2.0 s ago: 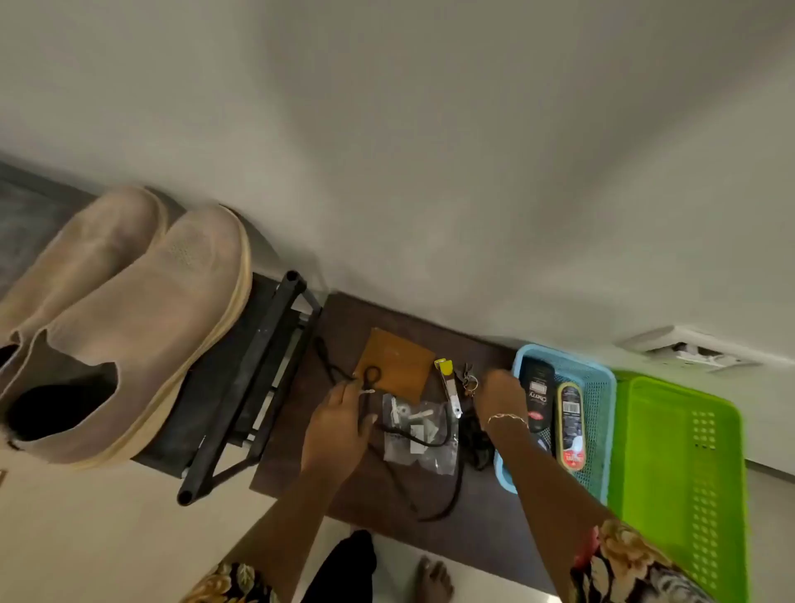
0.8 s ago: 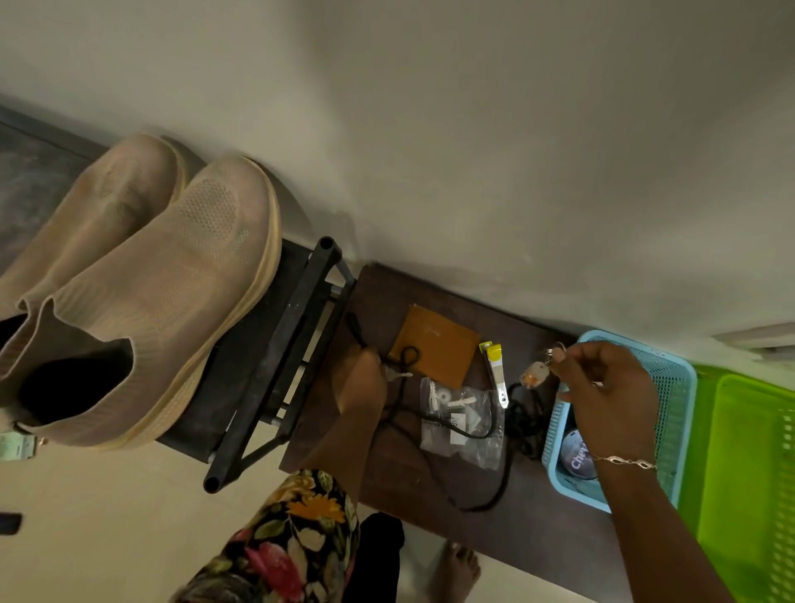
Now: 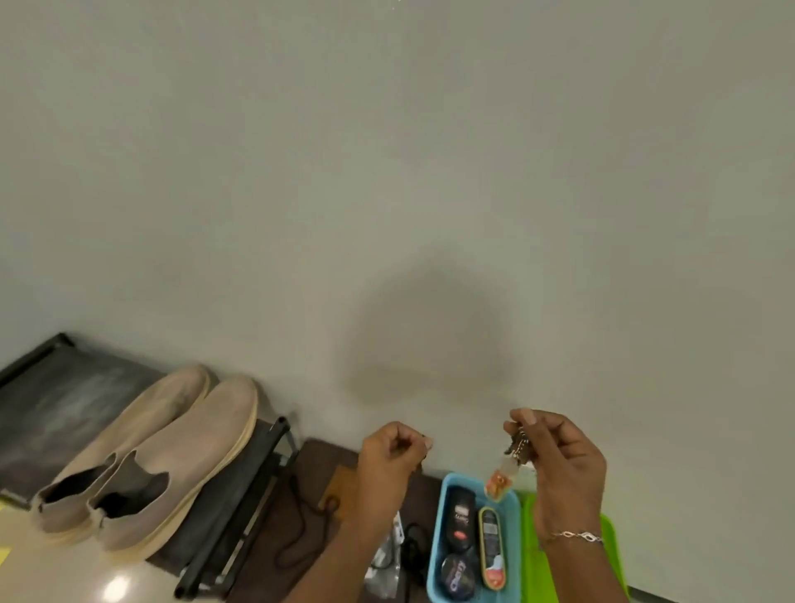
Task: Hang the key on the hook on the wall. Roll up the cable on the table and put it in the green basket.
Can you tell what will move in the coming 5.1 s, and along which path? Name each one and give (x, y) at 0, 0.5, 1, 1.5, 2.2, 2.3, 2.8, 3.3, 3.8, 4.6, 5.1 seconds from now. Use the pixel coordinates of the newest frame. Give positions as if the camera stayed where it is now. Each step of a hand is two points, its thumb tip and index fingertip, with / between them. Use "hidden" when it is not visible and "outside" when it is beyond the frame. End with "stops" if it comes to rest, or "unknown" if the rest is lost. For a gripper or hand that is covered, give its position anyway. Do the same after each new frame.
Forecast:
small metal key on a ring: (440, 455) outside hidden hidden hidden hidden hidden hidden hidden hidden hidden
keychain with orange charm: (507, 470) outside hidden hidden hidden hidden hidden hidden hidden hidden hidden
left hand: (426, 445)/(421, 454) outside unknown
right hand: (521, 413)/(518, 416) outside unknown

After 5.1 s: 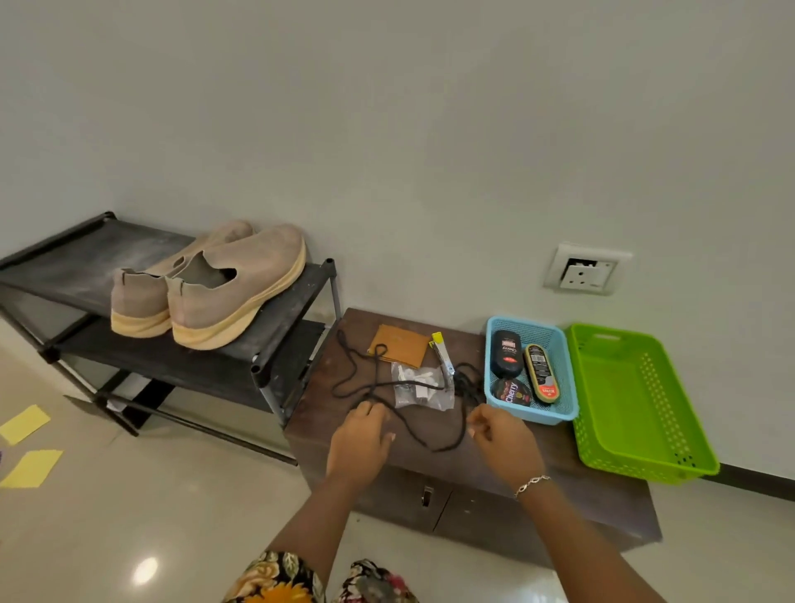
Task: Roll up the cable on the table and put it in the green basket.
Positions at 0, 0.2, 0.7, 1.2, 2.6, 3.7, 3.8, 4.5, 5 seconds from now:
black cord: (375, 382) (375, 382) (375, 382) (377, 384) (439, 308) (452, 311) (460, 315) (453, 306) (417, 373)
left hand: (394, 425)/(388, 411) (396, 436)/(390, 418) (385, 409)/(380, 395) (365, 394)/(359, 380) (418, 335)/(428, 335) (415, 343)/(427, 345) (421, 353)/(430, 353) (425, 336)/(438, 348) (423, 342)/(424, 348)
right hand: (474, 429)/(470, 427) (470, 443)/(465, 446) (428, 397)/(422, 383) (434, 401)/(429, 391) (473, 260)/(459, 259) (507, 270)/(490, 278) (513, 259)/(480, 261) (499, 260)/(477, 285) (426, 338)/(426, 403)

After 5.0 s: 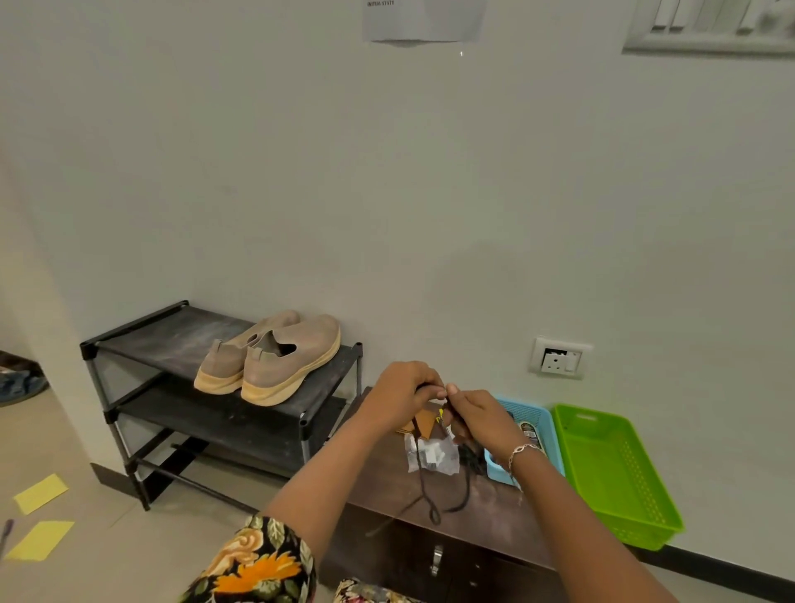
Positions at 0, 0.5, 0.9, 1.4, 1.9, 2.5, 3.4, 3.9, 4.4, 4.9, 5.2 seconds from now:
black cord: (435, 416) (466, 380) (454, 432) (476, 374) (456, 447) (463, 415) (461, 423) (449, 457) (441, 469) (447, 475) (484, 494)
left hand: (442, 384)/(442, 390) (448, 407)/(449, 416) (440, 406)/(433, 414) (448, 404)/(441, 421) (438, 402)/(426, 421) (448, 418)/(444, 438) (456, 423)/(461, 423) (452, 445)/(456, 412) (445, 445)/(431, 444) (455, 456)/(448, 458) (455, 471)/(453, 474)
right hand: (444, 382)/(445, 422) (476, 341)/(452, 354) (435, 396)/(445, 443) (487, 344)/(465, 353) (449, 399)/(461, 446) (460, 391)/(455, 420) (460, 392)/(449, 420) (434, 407)/(421, 443) (432, 420)/(427, 448) (450, 465)/(440, 452) (490, 489)/(487, 478)

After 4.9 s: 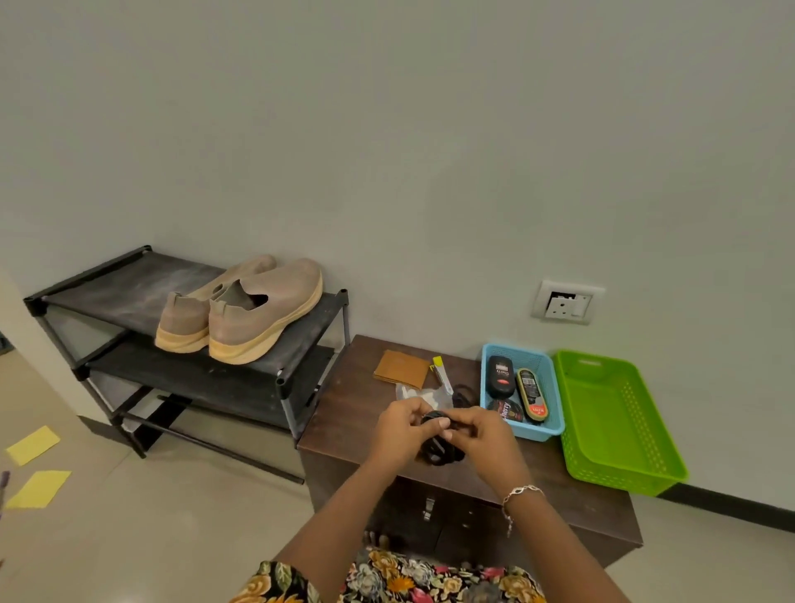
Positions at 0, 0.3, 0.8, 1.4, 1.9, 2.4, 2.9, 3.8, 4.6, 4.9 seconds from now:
black cord: (439, 441) (479, 450) (500, 470) stops
black cord: (462, 397) (462, 397) (464, 405) (471, 410) (450, 425) (423, 453) (402, 470) (414, 445) (481, 383) (454, 400)
left hand: (448, 420)/(440, 424) (448, 428)/(446, 432) (445, 460)/(441, 454) (465, 395)/(464, 398) (454, 321)/(452, 331) (440, 340)/(457, 340) (466, 390)/(476, 412) (457, 390)/(450, 425) (460, 398)/(451, 432) (450, 394)/(444, 416)
right hand: (442, 430)/(431, 415) (486, 445)/(483, 433) (500, 466)/(506, 458) (486, 416)/(484, 390) (462, 362)/(459, 357) (450, 323)/(440, 346) (488, 301)/(467, 303) (476, 334)/(459, 359) (487, 331)/(465, 352) (460, 362)/(464, 390)

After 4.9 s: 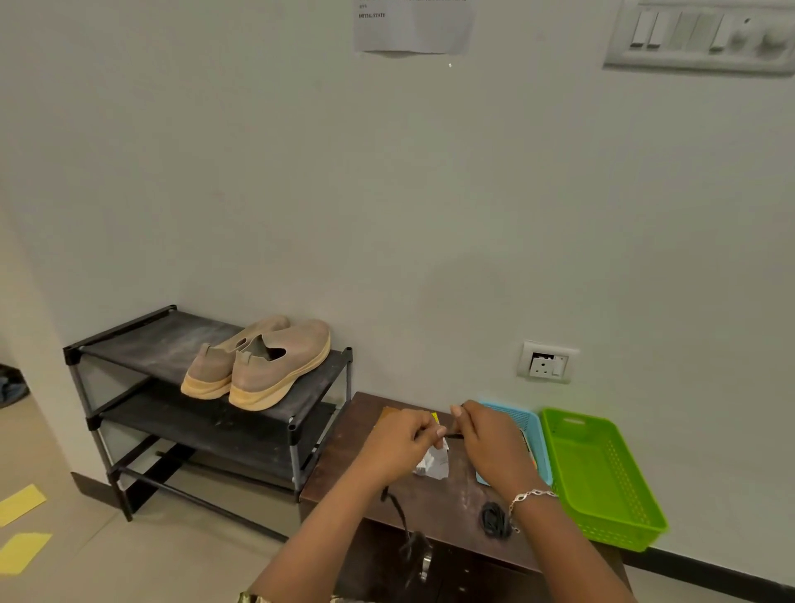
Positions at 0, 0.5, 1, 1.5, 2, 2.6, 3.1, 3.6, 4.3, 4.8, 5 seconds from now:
black cord: (450, 435) (451, 427) (450, 439) (469, 418) (445, 438) (477, 403) (459, 455) (468, 425) (465, 427) (450, 439) (443, 452)
left hand: (446, 425)/(441, 445) (430, 409)/(423, 442) (445, 432)/(440, 457) (438, 427)/(433, 454) (439, 417)/(435, 441) (451, 445)/(445, 472) (444, 410)/(432, 430) (447, 452)/(449, 461) (457, 459)/(463, 448) (457, 459)/(449, 451) (447, 462)/(448, 464)
right hand: (454, 398)/(457, 422) (461, 394)/(462, 422) (451, 404)/(445, 429) (489, 393)/(473, 408) (440, 423)/(446, 453) (504, 386)/(477, 373) (441, 417)/(441, 462) (479, 398)/(457, 396) (463, 418)/(446, 403) (444, 437)/(427, 432) (440, 451)/(435, 464)

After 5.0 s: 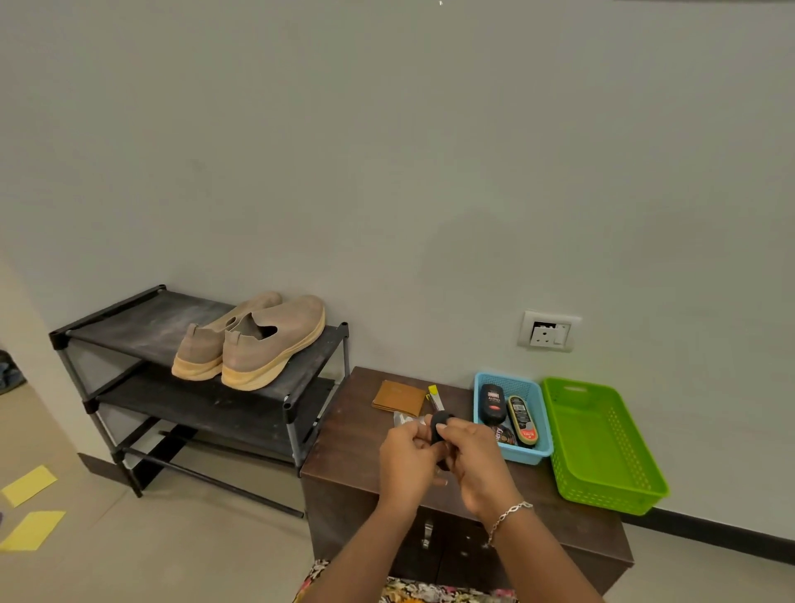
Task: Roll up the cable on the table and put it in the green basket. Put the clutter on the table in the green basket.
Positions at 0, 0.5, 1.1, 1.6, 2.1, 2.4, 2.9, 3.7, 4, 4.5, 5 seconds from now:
black cord: (494, 489) (494, 489) (494, 489) (494, 489) (522, 485) (610, 456) (611, 488) (572, 478) stops
black cord: (440, 429) (441, 450) (453, 467) (449, 475) (478, 467) (565, 440) (597, 466) (558, 469) (543, 464) stops
green plastic basket: (602, 444) (602, 444) (602, 444) (602, 444) (602, 444) (602, 444) (602, 444) (559, 434) (557, 431) (563, 427) (563, 427)
left hand: (444, 438)/(446, 441) (439, 453)/(439, 450) (449, 473)/(444, 470) (444, 482)/(439, 476) (473, 476)/(466, 467) (556, 451)/(553, 438) (580, 448)/(584, 450) (544, 454)/(544, 454) (542, 429)/(539, 433) (481, 455)/(480, 435) (422, 480)/(422, 439)
right hand: (437, 428)/(431, 441) (451, 441)/(449, 451) (511, 488)/(518, 486) (495, 485)/(513, 478) (531, 485)/(530, 478) (617, 454)/(617, 448) (610, 472)/(604, 470) (611, 459)/(582, 442) (598, 449)/(573, 434) (509, 476)/(498, 452) (448, 386)/(444, 382)

